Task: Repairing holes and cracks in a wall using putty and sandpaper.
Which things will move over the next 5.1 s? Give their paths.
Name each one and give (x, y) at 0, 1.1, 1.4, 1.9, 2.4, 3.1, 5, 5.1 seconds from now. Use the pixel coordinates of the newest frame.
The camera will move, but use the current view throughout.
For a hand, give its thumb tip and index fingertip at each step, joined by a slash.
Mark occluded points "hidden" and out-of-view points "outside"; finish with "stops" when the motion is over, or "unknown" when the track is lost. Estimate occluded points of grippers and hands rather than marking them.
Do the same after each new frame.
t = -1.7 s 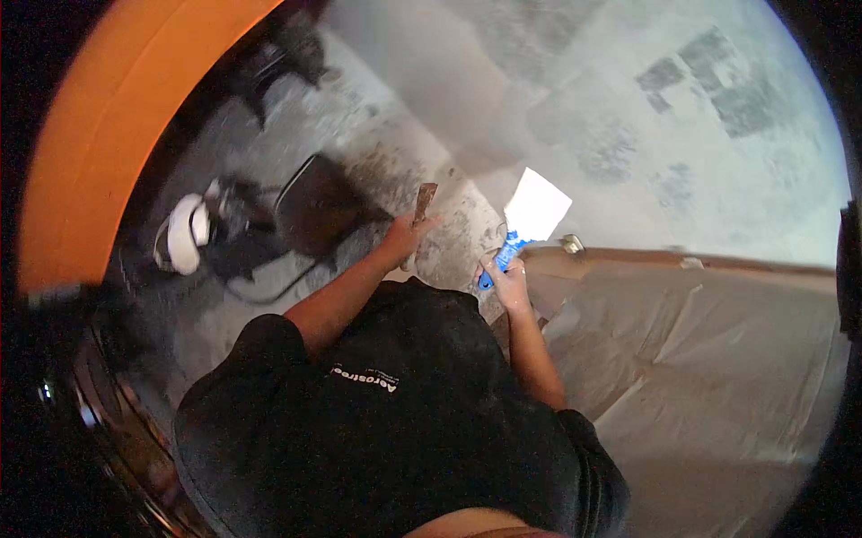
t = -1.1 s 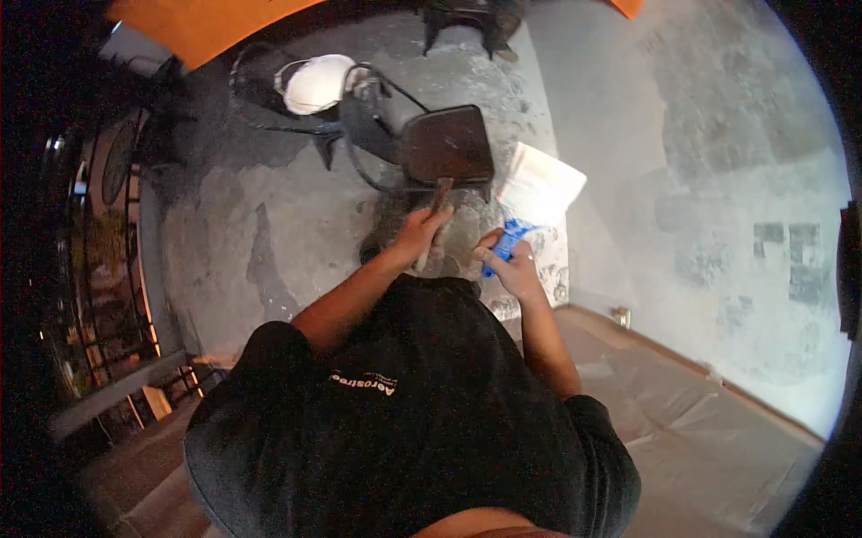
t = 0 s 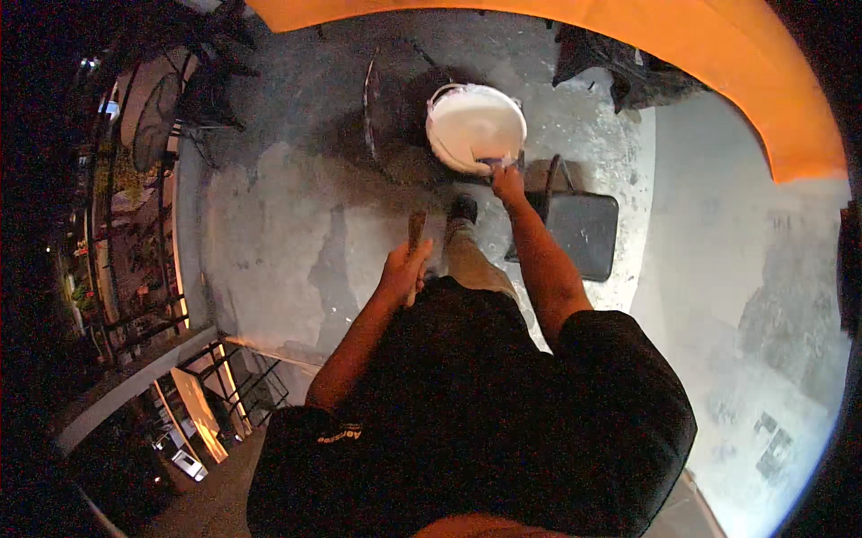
wooden-handled putty knife: (414, 249) (445, 173) (466, 157) (496, 251) (555, 409) (582, 430) (790, 334) (791, 335)
left hand: (430, 242)/(423, 259) (434, 150)/(451, 184) (461, 135)/(469, 173) (506, 243)/(500, 259) (545, 405)/(548, 391) (593, 415)/(596, 410) (791, 302)/(783, 306) (793, 306)/(785, 310)
right hand: (491, 165)/(498, 169) (481, 168)/(489, 168) (458, 175)/(466, 182) (476, 260)/(450, 262) (531, 405)/(520, 407) (578, 432)/(576, 431) (794, 336)/(787, 327) (796, 336)/(789, 327)

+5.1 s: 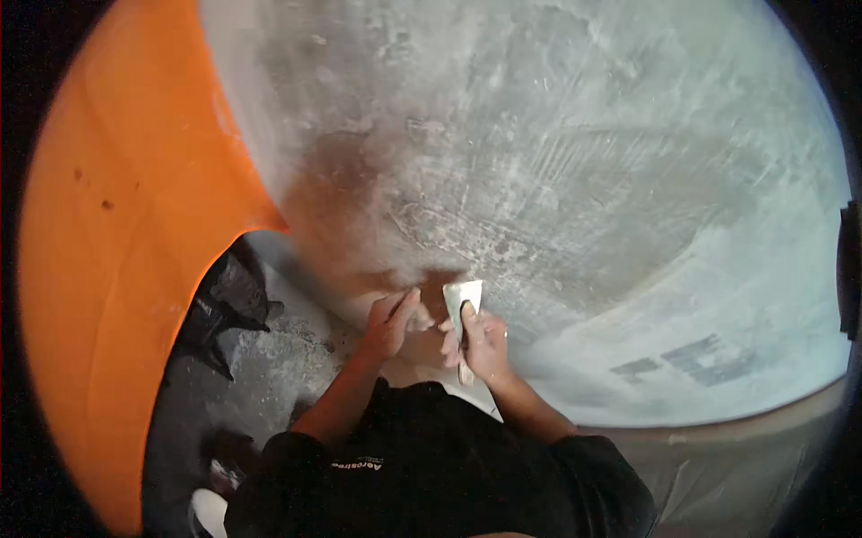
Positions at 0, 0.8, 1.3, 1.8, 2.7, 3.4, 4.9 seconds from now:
wooden-handled putty knife: (465, 323) (564, 316) (552, 323) (590, 373) (545, 395) (539, 415) (566, 428)
left hand: (419, 299)/(426, 316) (568, 296)/(561, 299) (559, 319)/(559, 301) (623, 283)/(655, 205) (600, 309)/(599, 234) (554, 394)/(540, 397) (576, 420)/(554, 398)
right hand: (472, 309)/(447, 329) (575, 308)/(537, 320) (522, 334)/(505, 339) (564, 379)/(526, 375) (513, 410)/(507, 392) (516, 430)/(515, 412) (544, 451)/(545, 432)

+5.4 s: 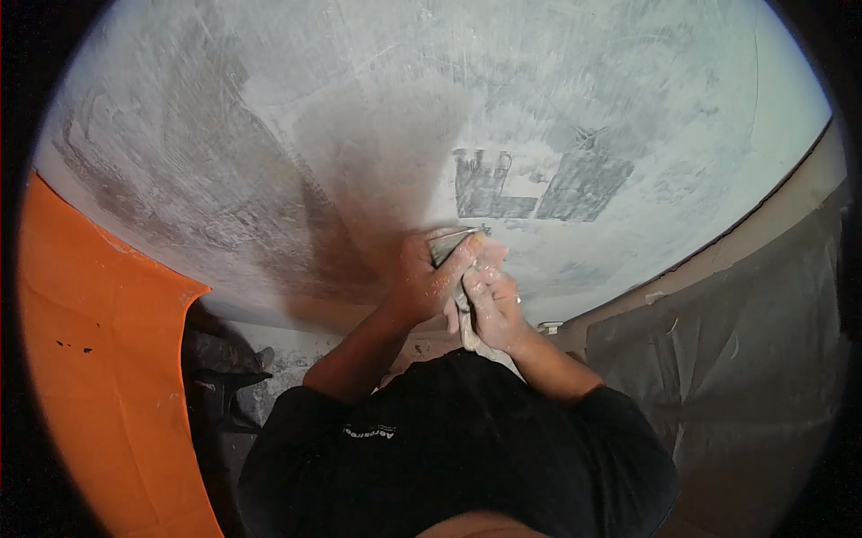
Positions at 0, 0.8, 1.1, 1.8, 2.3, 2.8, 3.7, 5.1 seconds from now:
wooden-handled putty knife: (461, 272) (474, 241) (476, 236) (474, 218) (469, 216) (468, 214) (469, 220) (470, 229)
left hand: (475, 241)/(491, 247) (481, 215)/(484, 225) (482, 208)/(485, 217) (480, 189)/(485, 193) (467, 197)/(475, 201) (471, 190)/(480, 191) (474, 199)/(482, 202) (464, 208)/(463, 223)
right hand: (469, 278)/(452, 290) (486, 231)/(465, 256) (487, 225)/(467, 251) (490, 212)/(469, 237) (481, 213)/(467, 240) (481, 207)/(466, 240) (481, 223)/(469, 239) (494, 211)/(463, 246)

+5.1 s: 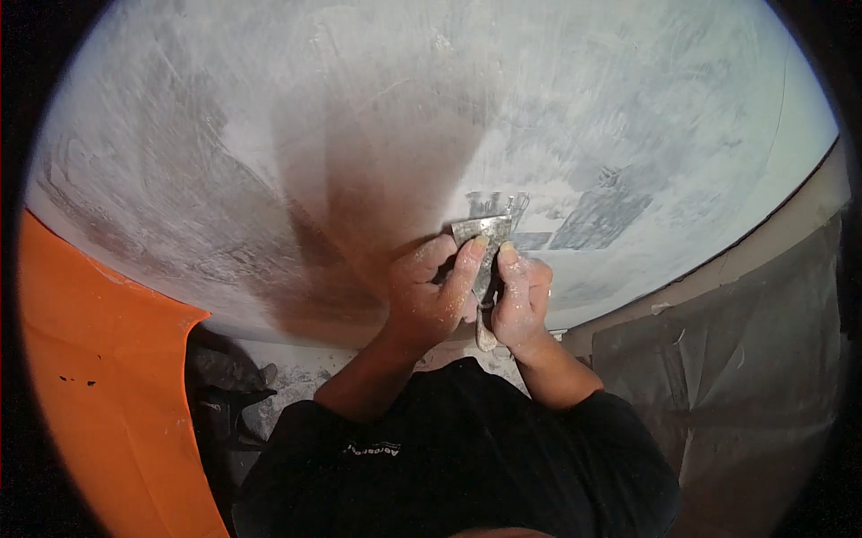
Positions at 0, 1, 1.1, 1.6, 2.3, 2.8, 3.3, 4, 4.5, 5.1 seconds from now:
wooden-handled putty knife: (483, 265) (483, 257) (485, 260) (484, 261) (484, 253) (485, 252) (485, 252) (480, 250) (493, 247) (545, 387)
left hand: (476, 243)/(475, 258) (470, 227)/(475, 247) (473, 228)/(476, 247) (474, 224)/(479, 250) (471, 215)/(473, 245) (476, 211)/(477, 246) (472, 210)/(475, 244) (474, 204)/(473, 231) (492, 199)/(485, 217) (509, 380)/(504, 376)
right hand: (509, 247)/(476, 282) (498, 233)/(468, 276) (499, 234)/(470, 274) (494, 231)/(467, 269) (496, 226)/(467, 264) (502, 224)/(470, 258) (499, 222)/(465, 255) (499, 214)/(465, 248) (517, 224)/(485, 254) (550, 378)/(528, 400)

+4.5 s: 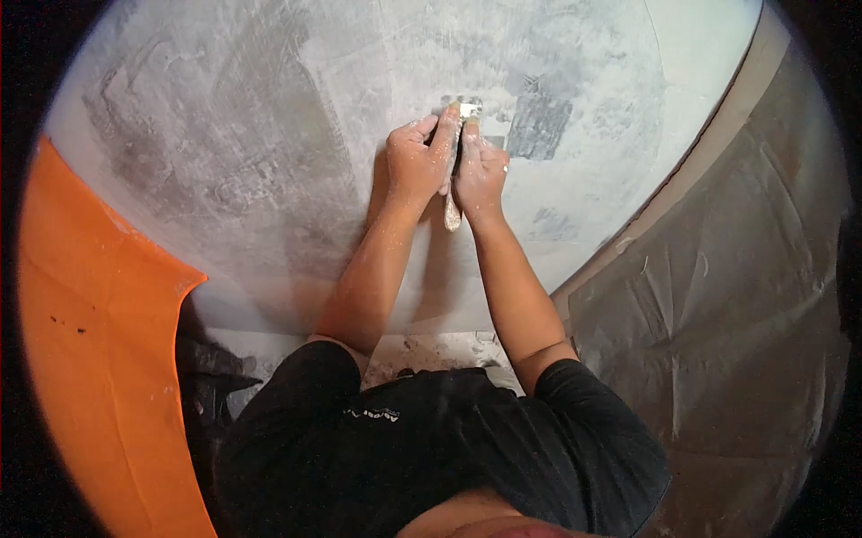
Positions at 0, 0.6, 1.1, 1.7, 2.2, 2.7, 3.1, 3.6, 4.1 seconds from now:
wooden-handled putty knife: (458, 152) (518, 303) (438, 448) (392, 494) (370, 471) (371, 475) (349, 469) stops
left hand: (455, 118)/(452, 137) (487, 316)/(482, 317) (445, 457)/(458, 446) (394, 506)/(402, 504) (373, 512)/(385, 510) (361, 466)/(365, 473) (347, 480)/(350, 493) (337, 495)/(345, 497) (331, 494)/(342, 498)
right hand: (473, 132)/(453, 162) (521, 292)/(504, 321) (437, 452)/(444, 448) (401, 493)/(402, 486) (374, 474)/(376, 465) (363, 462)/(361, 471) (334, 465)/(331, 470) (299, 515)/(298, 522) (290, 507)/(288, 510)

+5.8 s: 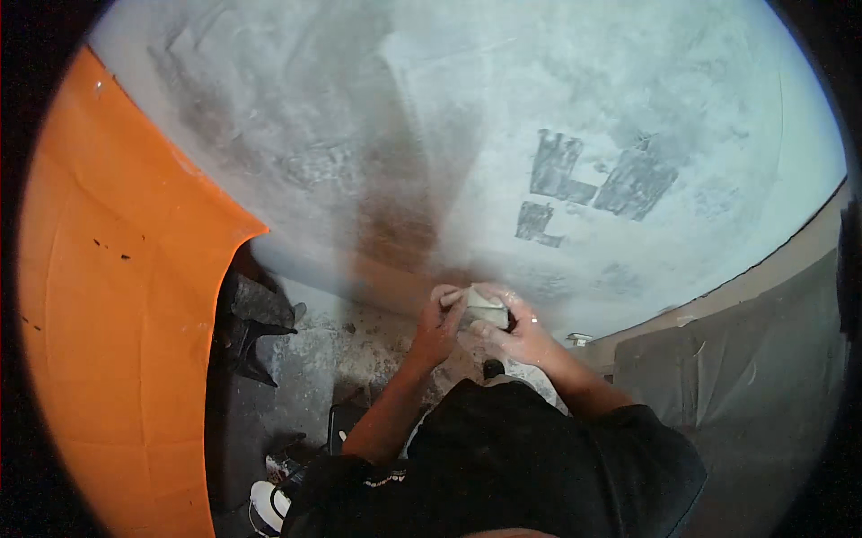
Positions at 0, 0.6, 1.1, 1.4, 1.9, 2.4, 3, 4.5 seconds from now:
folded sandpaper: (481, 308) (549, 236) (474, 247) (461, 221) (457, 226) (550, 184) (559, 186) (533, 161)
left hand: (461, 308)/(457, 295) (519, 279)/(517, 257) (490, 275)/(477, 263) (492, 265)/(487, 258) (503, 249)/(518, 232) (464, 207)/(478, 186) (434, 206)/(438, 216) (460, 231)/(456, 229)
right hand: (481, 317)/(478, 295) (543, 286)/(535, 265) (466, 295)/(483, 278) (475, 293)/(502, 271) (487, 275)/(518, 248) (562, 213)/(587, 191) (574, 209)/(598, 202) (557, 206)/(574, 181)

